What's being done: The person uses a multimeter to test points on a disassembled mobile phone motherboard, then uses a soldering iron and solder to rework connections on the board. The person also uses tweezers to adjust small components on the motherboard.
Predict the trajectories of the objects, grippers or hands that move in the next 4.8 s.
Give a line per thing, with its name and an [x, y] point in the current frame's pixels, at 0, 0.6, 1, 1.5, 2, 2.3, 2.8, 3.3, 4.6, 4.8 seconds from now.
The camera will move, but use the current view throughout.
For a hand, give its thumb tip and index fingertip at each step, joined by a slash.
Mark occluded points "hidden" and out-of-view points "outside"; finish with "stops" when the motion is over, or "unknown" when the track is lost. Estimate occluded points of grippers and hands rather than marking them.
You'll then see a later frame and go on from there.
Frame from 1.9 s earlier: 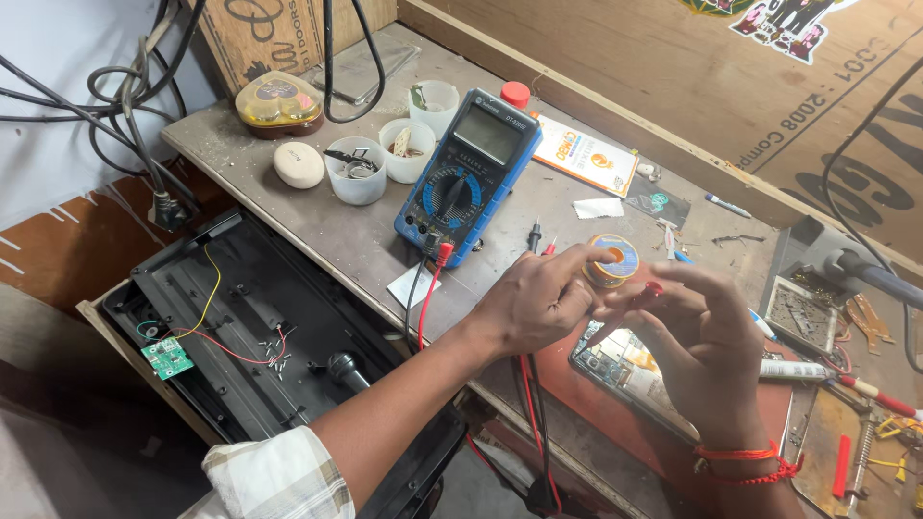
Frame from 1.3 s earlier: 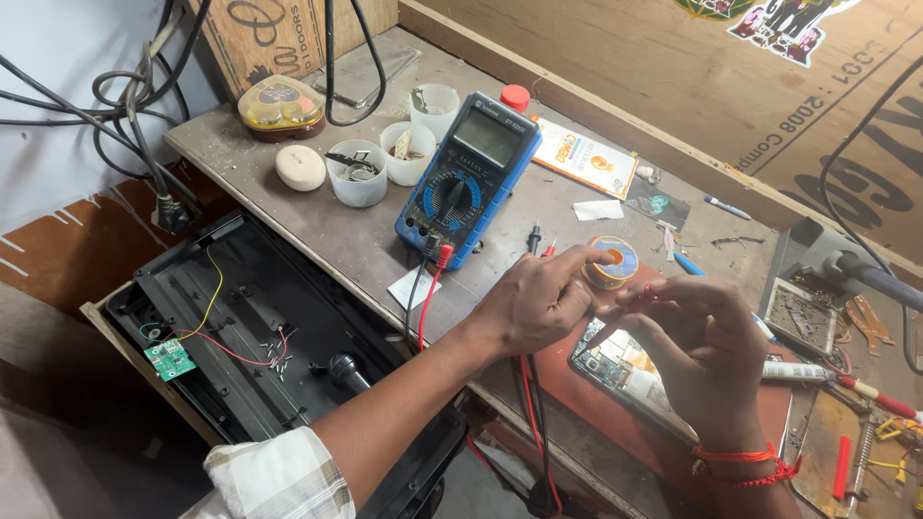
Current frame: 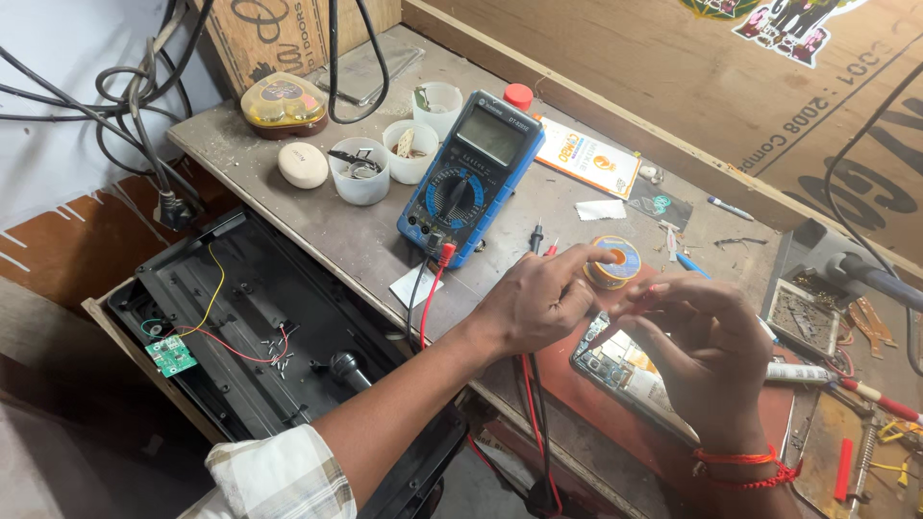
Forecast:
red precision screwdriver: [635, 310] [634, 308] [680, 284] [660, 291] [655, 293] [676, 288] [673, 292] [671, 296] [689, 312] [687, 313]
right hand: [630, 326]/[665, 292] [631, 322]/[670, 285] [681, 278]/[730, 258] [668, 284]/[716, 261] [659, 289]/[706, 264] [682, 284]/[727, 265] [679, 285]/[719, 266] [674, 287]/[712, 266] [693, 288]/[721, 275] [693, 288]/[720, 278]

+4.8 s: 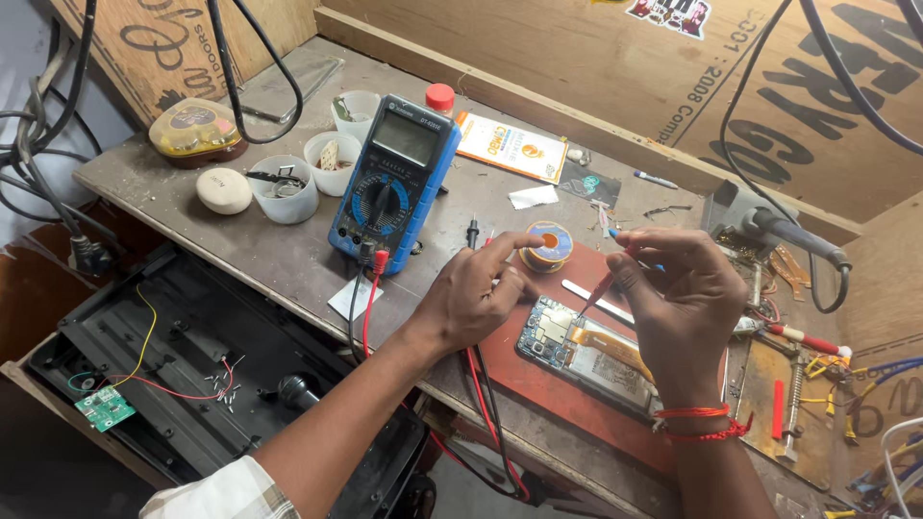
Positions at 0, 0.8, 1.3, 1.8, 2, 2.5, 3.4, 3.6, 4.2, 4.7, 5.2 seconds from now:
red precision screwdriver: [607, 281] [602, 275] [699, 316] [757, 483] [759, 490] [759, 490] [759, 490] [759, 490] [759, 490] [759, 490] hidden
grey soldering iron: [785, 229] [785, 229] [785, 229] [785, 229] [785, 229] [787, 228] [728, 312] [728, 361] outside outside [793, 320]
right hand: [615, 257]/[636, 243] [598, 265]/[615, 234] [689, 280]/[700, 249] [751, 452]/[761, 412] [740, 381]/[761, 362] [769, 233]/[795, 207] [761, 315]/[737, 288] [767, 378]/[732, 328] outside outside [818, 326]/[807, 311]

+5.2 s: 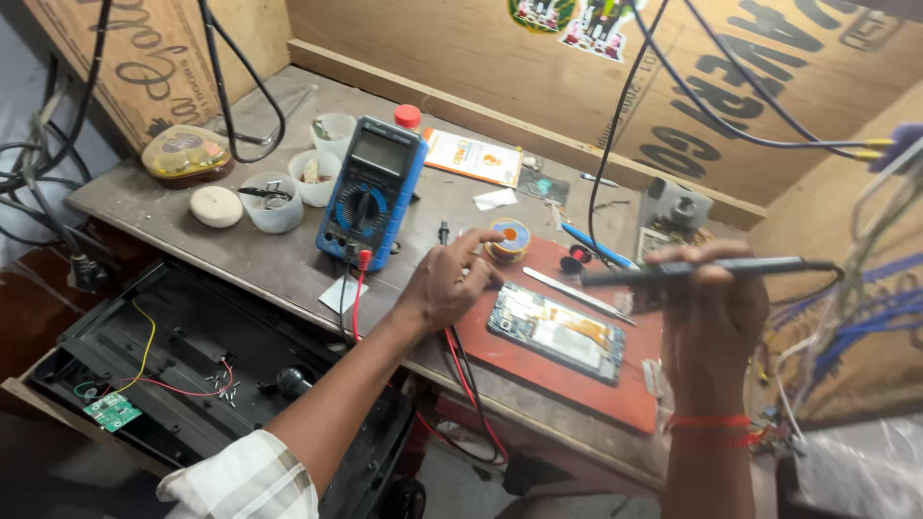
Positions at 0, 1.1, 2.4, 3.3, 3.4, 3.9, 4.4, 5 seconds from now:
grey soldering iron: [689, 271] [630, 251] [628, 255] [617, 257] [617, 257] [617, 262] [604, 268] [598, 263]
right hand: [702, 270]/[697, 262] [619, 252]/[640, 236] [615, 259]/[637, 238] [606, 260]/[629, 240] [605, 260]/[629, 240] [608, 267]/[626, 246] [590, 278]/[605, 254] [584, 273]/[598, 251]

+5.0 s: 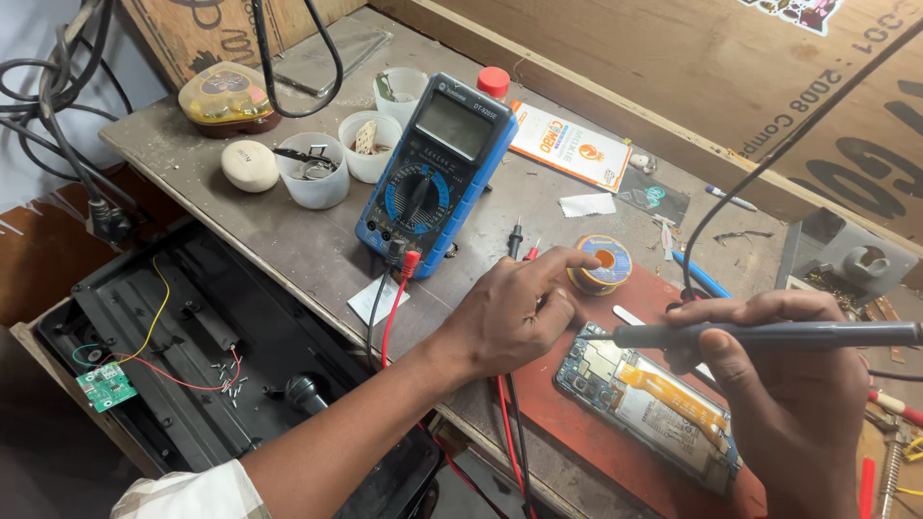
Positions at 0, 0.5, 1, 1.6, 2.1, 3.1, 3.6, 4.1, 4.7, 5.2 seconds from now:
grey soldering iron: [750, 336] [753, 331] [753, 333] [759, 327] [770, 330] [761, 333] [731, 350] [728, 348] [736, 350] [814, 320]
left hand: [557, 291]/[593, 263] [558, 292]/[592, 261] [559, 291]/[592, 264] [558, 287]/[591, 264] [557, 291]/[593, 261] [558, 289]/[593, 264] [558, 293]/[591, 262] [559, 292]/[589, 260] [558, 293]/[591, 263] [578, 307]/[584, 237]
right hand: [714, 338]/[745, 312] [716, 329]/[748, 305] [712, 333]/[745, 306] [718, 323]/[756, 300] [732, 324]/[775, 298] [727, 330]/[767, 302] [708, 350]/[738, 319] [702, 353]/[728, 320] [712, 349]/[741, 321] [801, 308]/[840, 308]

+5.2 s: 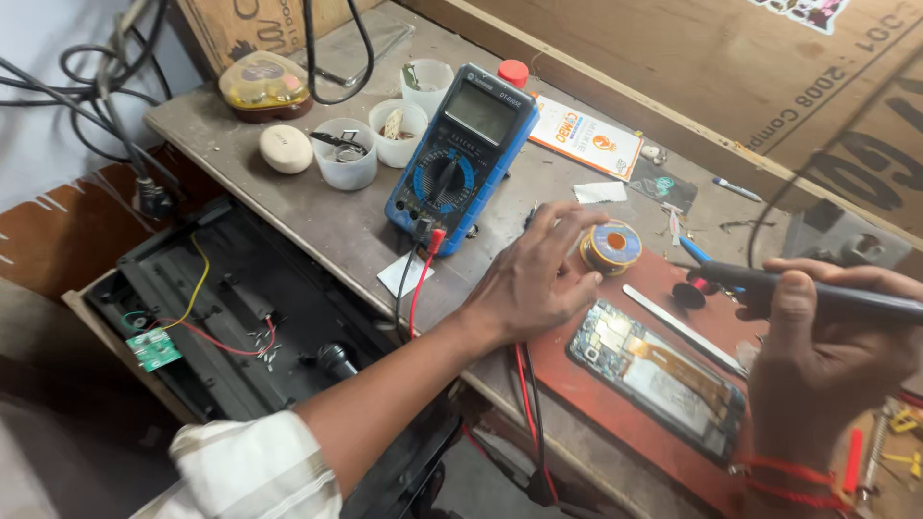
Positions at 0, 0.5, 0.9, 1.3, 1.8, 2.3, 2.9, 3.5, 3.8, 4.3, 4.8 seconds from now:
grey soldering iron: [808, 293] [807, 302] [844, 305] [848, 297] [819, 308] [797, 319] [754, 332] [753, 334] [754, 333] [762, 334] [788, 305]
orange solder wire spool: [611, 248] [610, 245] [593, 242] [591, 305] [588, 314] [578, 282] [572, 287] [570, 295] [571, 294] [572, 294] [589, 285]
left hand: [591, 281]/[599, 216] [613, 247]/[609, 225] [567, 207]/[592, 218] [603, 329]/[612, 288] [600, 342]/[605, 302] [592, 314]/[593, 275] [587, 308]/[588, 275] [585, 317]/[584, 282] [588, 317]/[585, 283] [588, 319]/[586, 284] [597, 312]/[607, 259]
right hand: [796, 282]/[832, 282] [772, 280]/[809, 288] [818, 278]/[848, 288] [839, 308]/[863, 295] [799, 318]/[828, 304] [779, 330]/[818, 308] [733, 342]/[768, 311] [731, 347]/[768, 306] [735, 345]/[774, 306] [738, 346]/[778, 314] [790, 322]/[836, 313]

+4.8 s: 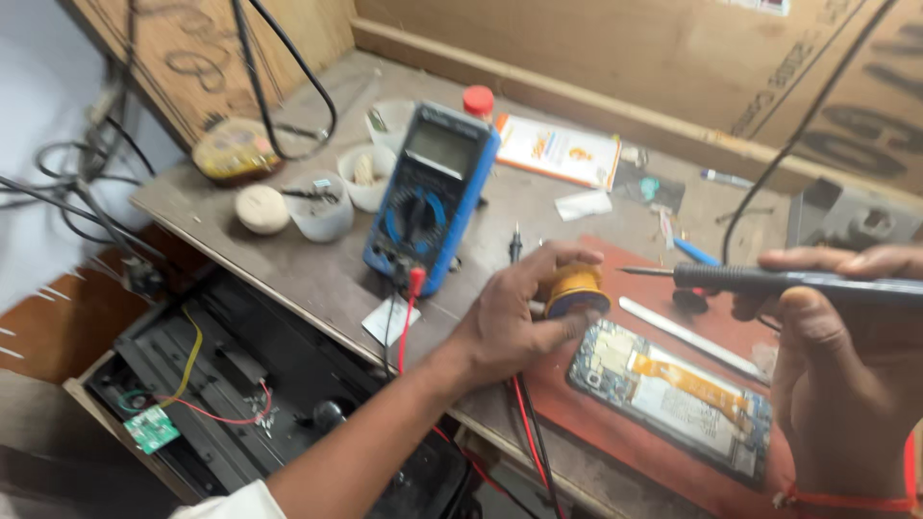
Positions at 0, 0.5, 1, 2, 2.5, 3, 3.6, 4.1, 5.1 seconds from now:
grey soldering iron: [786, 285] [802, 290] [803, 309] [763, 328] [766, 329] [773, 332] [779, 324] [783, 315] [781, 296]
orange solder wire spool: [577, 293] [577, 297] [567, 287] [574, 312] [574, 313] [573, 314] [576, 314] [575, 314] [575, 304]
left hand: [589, 320]/[591, 264] [598, 322]/[592, 268] [586, 310]/[579, 264] [575, 345]/[594, 297] [576, 344]/[594, 296] [579, 345]/[598, 299] [580, 349]/[598, 302] [579, 347]/[599, 301] [592, 328]/[587, 288]
right hand: [791, 303]/[838, 286] [794, 298]/[839, 281] [790, 310]/[837, 294] [746, 337]/[790, 304] [749, 340]/[793, 305] [753, 337]/[790, 308] [763, 325]/[813, 299] [789, 321]/[845, 308] [805, 307]/[845, 289]

